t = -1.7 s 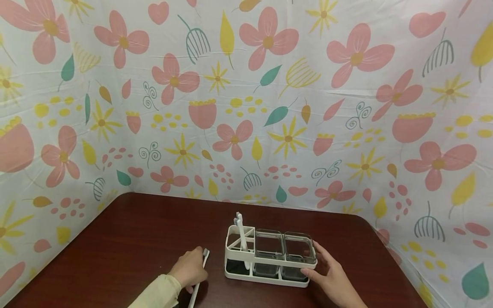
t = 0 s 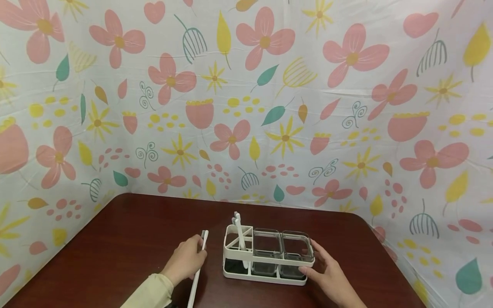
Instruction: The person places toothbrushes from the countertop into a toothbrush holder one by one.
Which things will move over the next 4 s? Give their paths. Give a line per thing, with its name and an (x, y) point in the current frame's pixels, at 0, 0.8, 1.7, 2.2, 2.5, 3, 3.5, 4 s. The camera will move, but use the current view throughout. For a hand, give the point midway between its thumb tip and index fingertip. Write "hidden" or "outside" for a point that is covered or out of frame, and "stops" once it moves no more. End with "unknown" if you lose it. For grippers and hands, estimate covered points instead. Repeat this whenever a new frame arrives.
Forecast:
white toothbrush: (197, 271) (200, 264) (206, 255) (210, 251) (213, 247) (215, 240) (215, 231) (217, 225)
left hand: (213, 250) (214, 240) (215, 231) (216, 229) (217, 227) (217, 223) (215, 216) (217, 210)

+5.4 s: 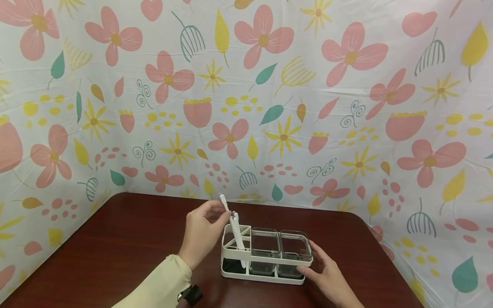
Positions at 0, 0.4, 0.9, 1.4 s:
white toothbrush: (234, 228) (237, 232) (238, 235) (240, 239)
left hand: (238, 210) (242, 215) (244, 221) (246, 230)

